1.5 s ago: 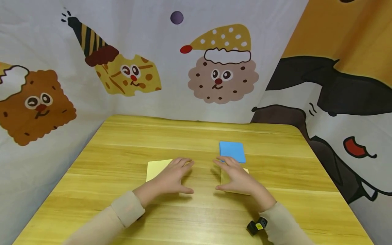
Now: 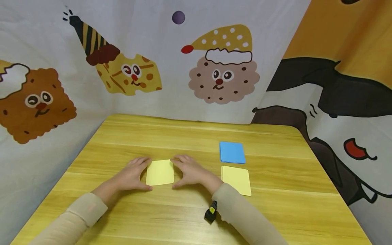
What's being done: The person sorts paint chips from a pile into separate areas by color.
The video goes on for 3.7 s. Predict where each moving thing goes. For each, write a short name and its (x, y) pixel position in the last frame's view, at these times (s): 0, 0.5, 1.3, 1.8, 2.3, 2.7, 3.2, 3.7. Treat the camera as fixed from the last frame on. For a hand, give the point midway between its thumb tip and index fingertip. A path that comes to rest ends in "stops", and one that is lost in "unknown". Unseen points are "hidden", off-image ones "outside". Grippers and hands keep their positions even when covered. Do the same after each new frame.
pale yellow paint chip: (160, 172) (159, 173) (161, 175) (169, 173) (186, 172) (201, 173) (218, 175) (232, 180)
left hand: (152, 174) (154, 174) (156, 177) (164, 175) (181, 173) (196, 174) (213, 176) (226, 180)
right hand: (172, 174) (169, 173) (170, 175) (178, 174) (195, 174) (211, 175) (228, 179) (242, 182)

